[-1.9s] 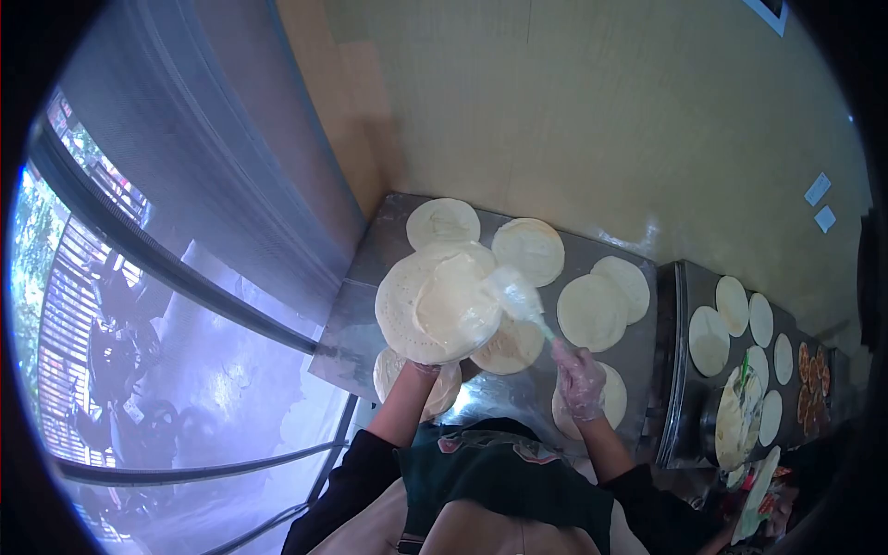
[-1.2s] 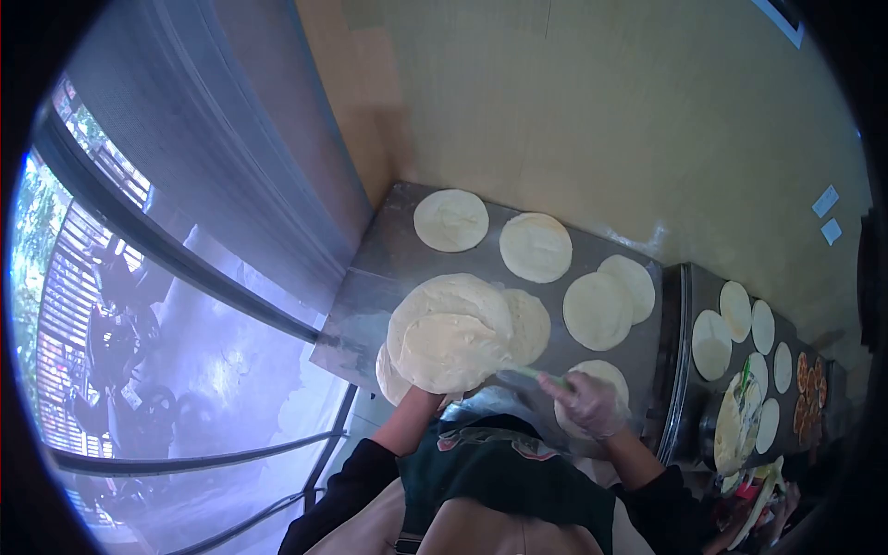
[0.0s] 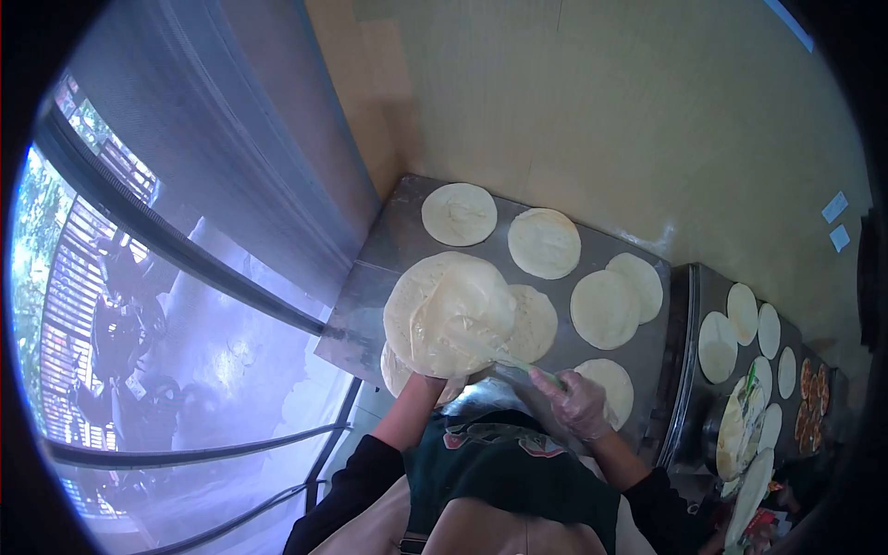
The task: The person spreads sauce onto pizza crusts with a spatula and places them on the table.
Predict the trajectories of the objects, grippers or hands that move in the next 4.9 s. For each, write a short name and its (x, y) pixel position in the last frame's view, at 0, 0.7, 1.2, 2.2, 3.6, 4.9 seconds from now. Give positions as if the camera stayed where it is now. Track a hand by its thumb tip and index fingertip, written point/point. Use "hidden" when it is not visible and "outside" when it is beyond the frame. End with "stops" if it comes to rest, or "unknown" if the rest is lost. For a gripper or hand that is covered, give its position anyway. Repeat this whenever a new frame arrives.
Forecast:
white spatula with green handle: (499, 358) (553, 279) (530, 348) (576, 287) (558, 327) (498, 315)
right hand: (554, 380)/(540, 367) (585, 336)/(581, 315) (572, 394)/(567, 378) (599, 355)/(595, 332) (576, 391)/(574, 372) (539, 374)/(527, 351)

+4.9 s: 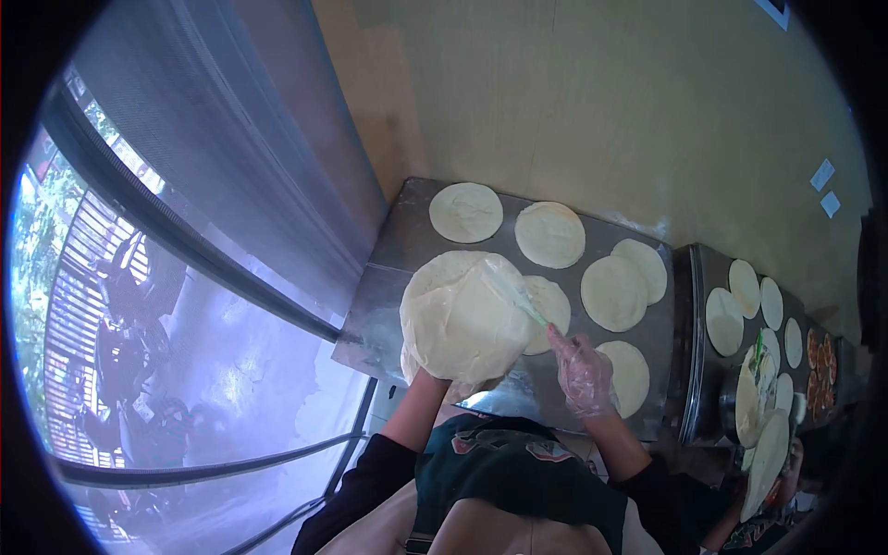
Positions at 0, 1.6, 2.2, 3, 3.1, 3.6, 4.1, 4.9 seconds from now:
white spatula with green handle: (519, 300) (565, 344) (593, 295) (560, 287) (562, 287) (541, 286) (548, 284) (531, 282)
right hand: (562, 351)/(549, 330) (604, 373)/(596, 360) (627, 346)/(623, 325) (600, 330)/(591, 313) (602, 325)/(591, 309) (589, 326)/(579, 309) (600, 316)/(586, 299) (589, 315)/(574, 298)

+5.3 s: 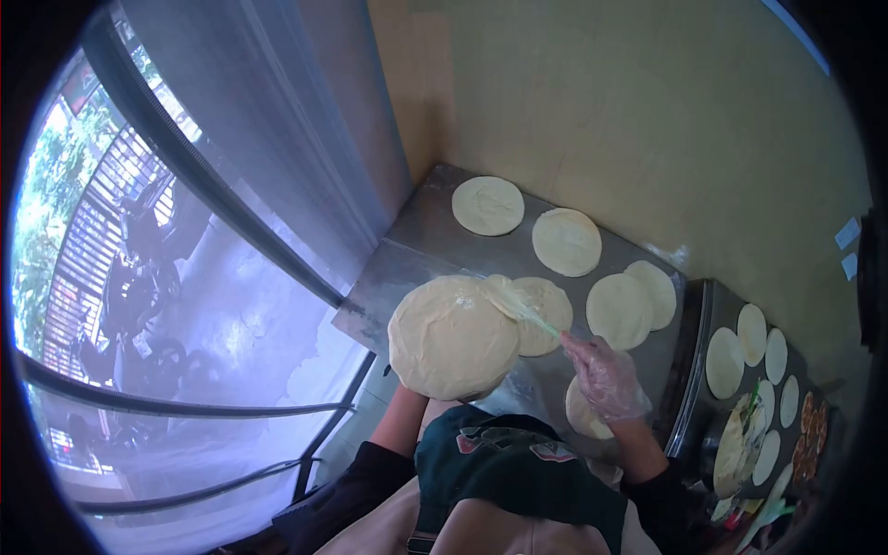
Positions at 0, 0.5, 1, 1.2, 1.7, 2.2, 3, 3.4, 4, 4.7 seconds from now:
white spatula with green handle: (523, 309) (525, 283) (505, 308) (528, 285) (507, 310) (498, 319) (544, 316) (556, 316) (647, 384) (703, 475)
round pizza crust: (452, 337) (453, 337) (432, 315) (439, 316) (432, 296) (423, 288) (412, 252) (366, 284) stops
round pizza crust: (487, 205) (487, 205) (487, 205) (487, 205) (487, 205) (487, 205) (487, 205) (487, 205) (469, 191) (517, 260)
left hand: (428, 319)/(452, 303) (427, 315)/(448, 297) (411, 310)/(436, 291) (414, 307)/(437, 287) (413, 291)/(435, 270) (411, 290)/(425, 270) (370, 254)/(387, 250) (398, 219)/(408, 226) (464, 183)/(474, 189) (461, 243)/(480, 229)
right hand: (583, 352)/(573, 336) (574, 336)/(561, 314) (555, 346)/(546, 329) (557, 339)/(553, 320) (537, 359)/(535, 340) (529, 369)/(525, 352) (557, 369)/(560, 353) (558, 365)/(571, 346) (614, 432)/(624, 424) (683, 511)/(692, 500)

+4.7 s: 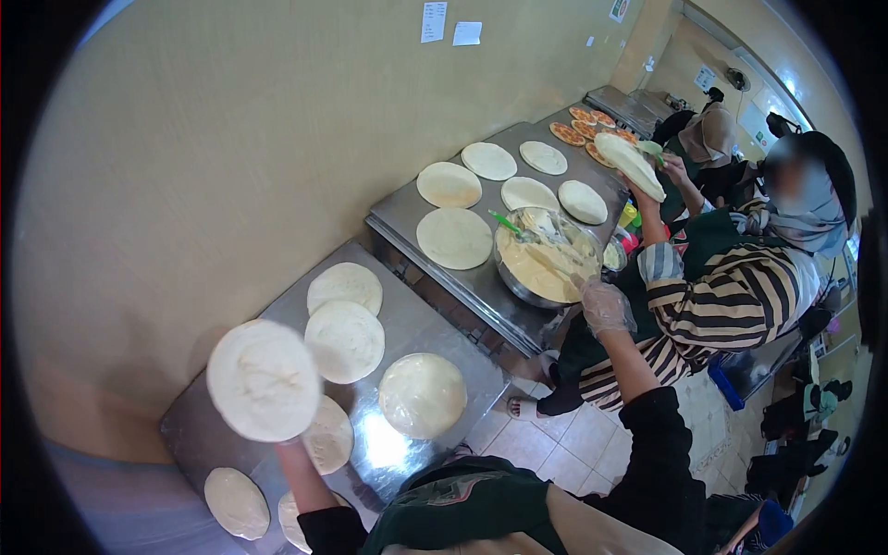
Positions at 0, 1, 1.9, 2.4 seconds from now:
white spatula with green handle: (558, 266) (542, 305) (520, 301) (491, 361)
round pizza crust: (264, 380) (480, 333) (413, 363) (375, 379)
left hand: (228, 423)/(224, 397) (424, 330)/(436, 300) unknown
right hand: (587, 293)/(580, 281) (565, 328)/(556, 319) (562, 347)/(551, 331) (553, 386)/(531, 376)

